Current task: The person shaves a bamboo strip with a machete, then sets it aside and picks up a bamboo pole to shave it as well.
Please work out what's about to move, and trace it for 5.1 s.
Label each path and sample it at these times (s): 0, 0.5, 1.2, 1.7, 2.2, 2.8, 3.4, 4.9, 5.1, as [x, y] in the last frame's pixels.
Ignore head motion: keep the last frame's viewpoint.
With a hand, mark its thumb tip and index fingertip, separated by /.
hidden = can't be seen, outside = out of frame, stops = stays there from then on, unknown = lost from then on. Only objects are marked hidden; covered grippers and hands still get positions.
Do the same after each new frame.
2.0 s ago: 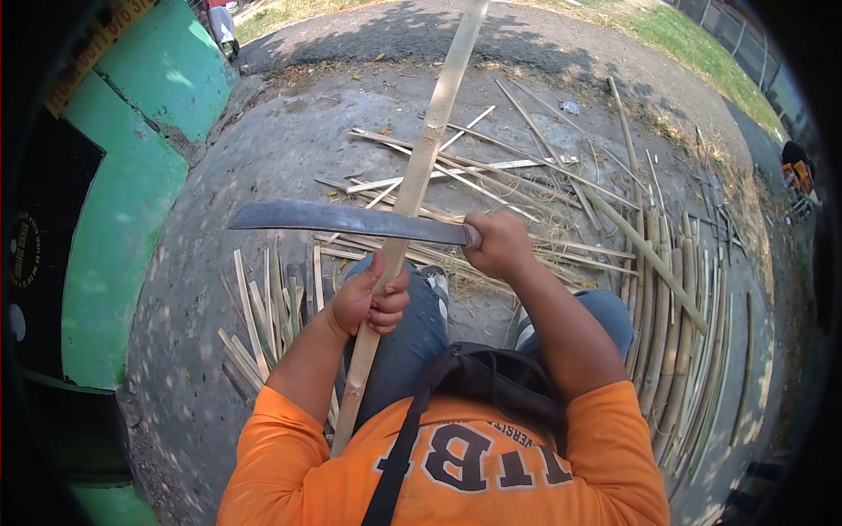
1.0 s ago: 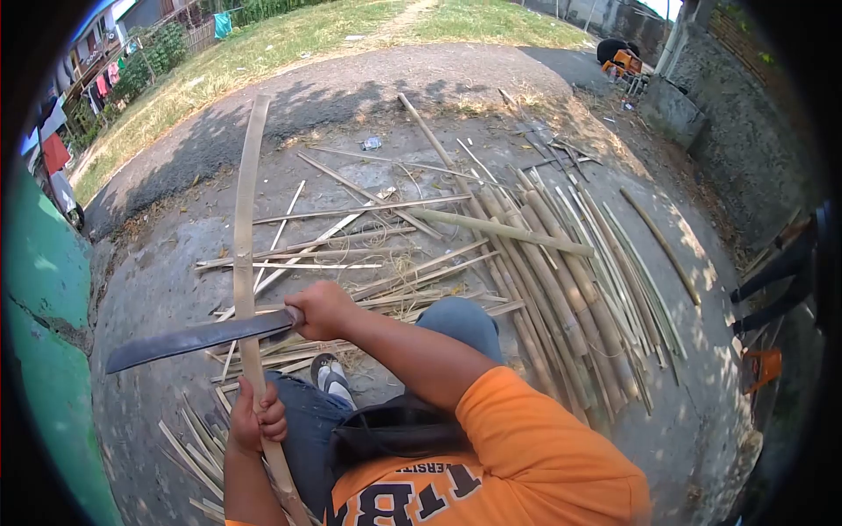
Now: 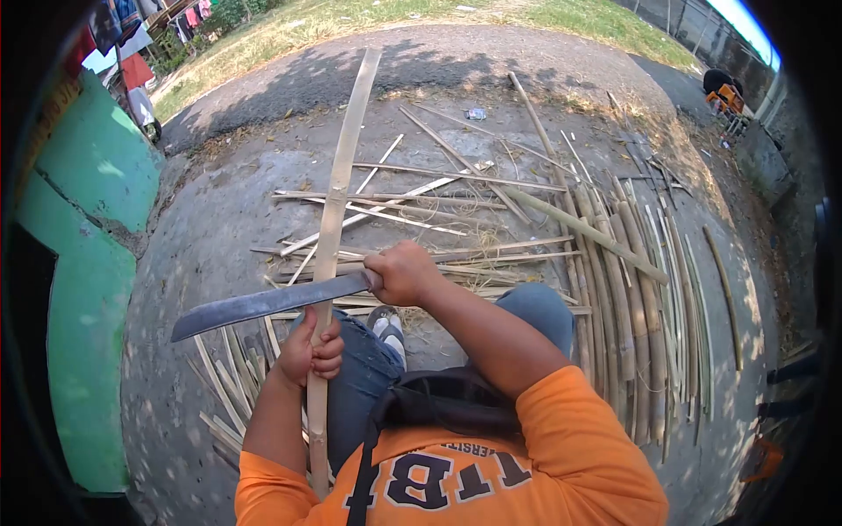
machete: [283, 299] [282, 293] [300, 238] [304, 226] [305, 227] [308, 277] [309, 280] [321, 263] [330, 211]
flat pale bamboo strip: [326, 256] [330, 254] [333, 263] [334, 263] [334, 262] [333, 265] [333, 266] [353, 277] [355, 275]
right hand: [371, 279]/[379, 273] [378, 274]/[379, 266] [388, 256]/[390, 249] [392, 252]/[395, 245] [391, 250]/[396, 245] [400, 266]/[400, 262] [401, 264]/[405, 262] [414, 257]/[417, 256] [416, 239]/[419, 240]

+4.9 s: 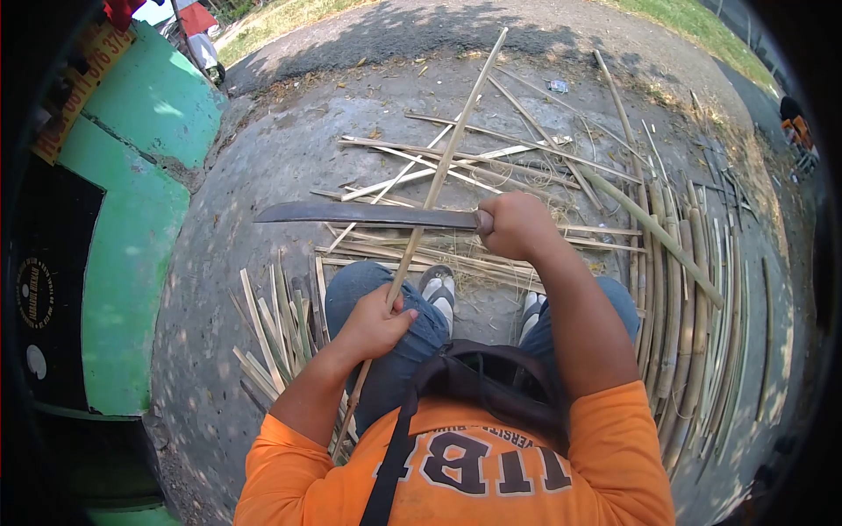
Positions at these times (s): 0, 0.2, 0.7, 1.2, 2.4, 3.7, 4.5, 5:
machete: [384, 214] [402, 161] [381, 208] [387, 217] [362, 218] [379, 224] [377, 226] [353, 252]
flat pale bamboo strip: [417, 234] [419, 232] [418, 239] [406, 236] [399, 226] [406, 233] [396, 233] [391, 229]
left hand: [416, 313]/[395, 311] [417, 313]/[397, 312] [422, 313]/[398, 310] [416, 311]/[394, 308] [402, 326]/[382, 313] [399, 328]/[384, 312] [399, 324]/[381, 310] [400, 320]/[383, 308]
right hand: [486, 223]/[489, 223] [491, 204]/[494, 206] [482, 230]/[483, 227] [488, 223]/[492, 226] [469, 231]/[471, 231] [477, 216]/[485, 219] [476, 218]/[485, 220] [458, 240]/[463, 238]

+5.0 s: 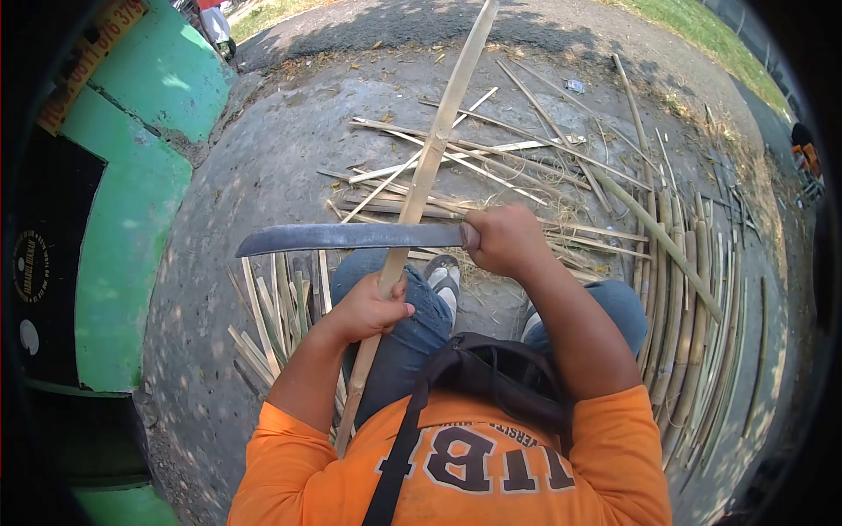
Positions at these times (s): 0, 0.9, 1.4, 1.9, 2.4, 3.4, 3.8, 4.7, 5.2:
machete: [368, 235] [386, 188] [404, 157] [412, 153] [466, 108] [404, 197] [429, 158] [579, 71] [614, 114]
flat pale bamboo strip: [410, 214] [417, 218] [425, 218] [426, 218] [429, 221] [431, 224] [430, 232] [420, 231] [348, 238]
left hand: [413, 309]/[397, 296] [416, 312]/[400, 295] [417, 313]/[402, 298] [415, 316]/[400, 300] [413, 319]/[399, 303] [424, 307]/[412, 301] [421, 303]/[410, 300] [375, 356]/[361, 352] [310, 364]/[302, 363]
right hand: [478, 230]/[483, 229] [483, 220]/[490, 218] [496, 202]/[504, 206] [502, 197]/[506, 200] [519, 182]/[526, 185] [502, 219]/[508, 219] [512, 209]/[514, 208] [589, 165]/[592, 163] [584, 163]/[588, 173]

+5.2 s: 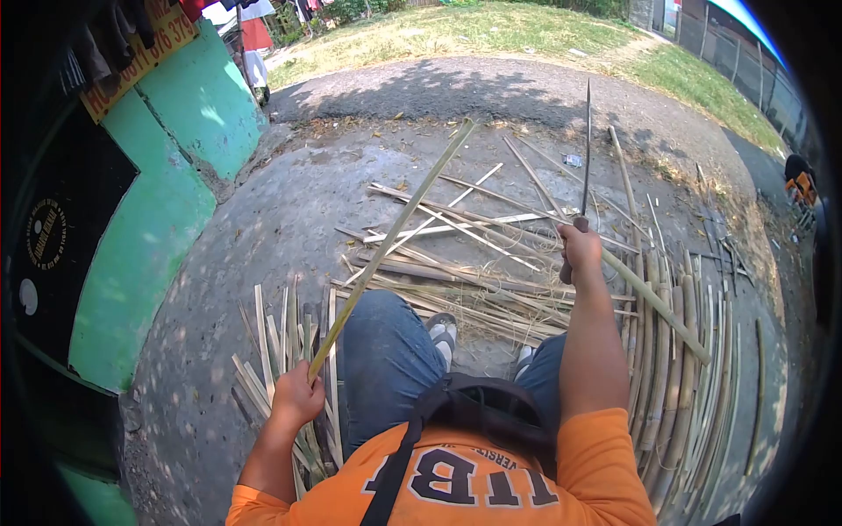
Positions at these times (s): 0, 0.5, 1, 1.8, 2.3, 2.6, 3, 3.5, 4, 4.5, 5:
machete: [585, 181] [573, 175] [585, 193] [637, 175] [660, 223] [645, 223] [622, 206] [600, 197] [606, 198] [608, 202] [615, 205]
flat pale bamboo strip: [362, 283] [305, 355] [269, 398] [273, 376] hidden hidden hidden hidden hidden hidden hidden
bunch of thin bamboo strips: [474, 281] [474, 281] [474, 281] [474, 281] [474, 281] [474, 281] [474, 281] [474, 281] [474, 281] [481, 268] [479, 255]
left hand: [318, 378]/[310, 376] [301, 408]/[289, 406] [285, 432]/[260, 423] [328, 439]/[326, 444] [377, 290]/[369, 292] [422, 256]/[411, 261] [447, 287]/[438, 286] [438, 289]/[433, 279] [437, 302]/[436, 299] [452, 255]/[451, 250] [434, 240]/[433, 235]
right hand: [560, 225]/[564, 233] [560, 233]/[567, 242] [568, 240]/[575, 247] [614, 230]/[625, 249] [646, 242]/[643, 253] [642, 238]/[635, 246] [618, 229]/[614, 239] [596, 231]/[599, 244] [601, 231]/[602, 243] [600, 232]/[601, 243] [606, 234]/[608, 246]

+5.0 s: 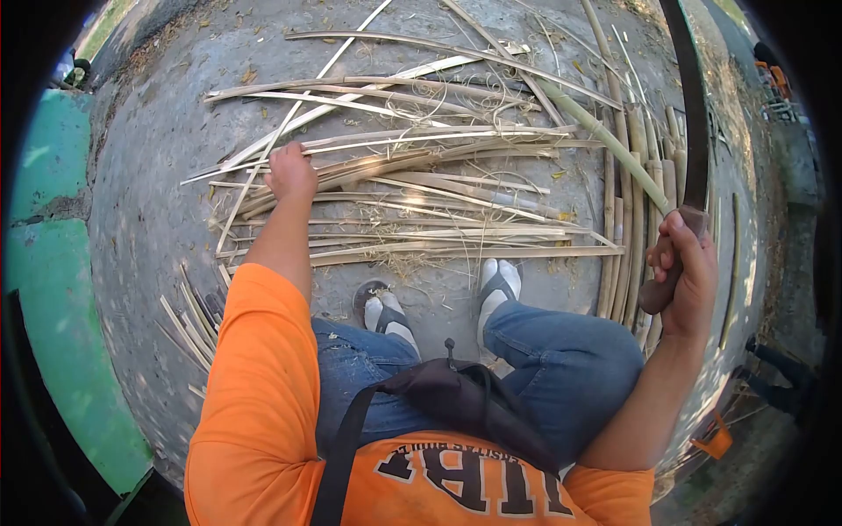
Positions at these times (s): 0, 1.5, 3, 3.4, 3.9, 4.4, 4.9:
machete: [697, 147] [690, 144] [686, 135] [666, 131] [493, 119] [464, 76] [503, 88]
left hand: [309, 158]/[304, 150] [398, 217]/[397, 175] [395, 184]/[390, 170] [391, 186]/[388, 174] [403, 174]/[395, 173] [395, 193]/[385, 204] [394, 190]/[382, 208]
right hand: [676, 211]/[667, 226] [674, 212]/[664, 227] [671, 212]/[665, 227] [655, 216]/[656, 231] [539, 156]/[551, 155] [491, 100]/[504, 93] [545, 110]/[533, 106]

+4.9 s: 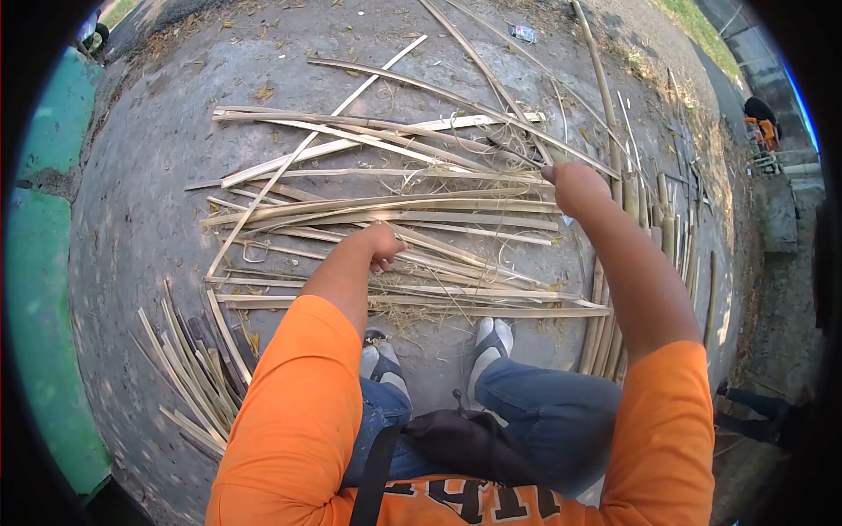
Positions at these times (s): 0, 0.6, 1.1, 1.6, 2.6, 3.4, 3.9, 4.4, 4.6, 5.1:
machete: [529, 160] [538, 257] [544, 291] [557, 305] [573, 287] [761, 388] [735, 428] hidden hidden [654, 467]
split bamboo pole with dark outer skin: hidden [366, 201] [366, 201] [423, 214] [441, 225] [618, 18] [179, 358] [334, 507] [366, 521] [482, 447]
bunch of thin bamboo strips: [388, 208] [400, 241] [415, 265] [412, 281] [414, 274] stops
left hand: [406, 245]/[392, 261] [397, 250]/[387, 256] [398, 235]/[395, 217] [402, 233]/[400, 214] [406, 220]/[397, 214] [530, 137]/[490, 48] [199, 401]/[165, 393] outside outside [421, 516]/[401, 516]
right hand: [566, 187]/[553, 181] [596, 271]/[595, 266] [604, 314]/[597, 304] [609, 331]/[603, 315] [630, 335]/[623, 312] [695, 480]/[713, 459] [675, 491]/[691, 469] outside/[707, 491] outside/[664, 498] [554, 491]/[571, 445]

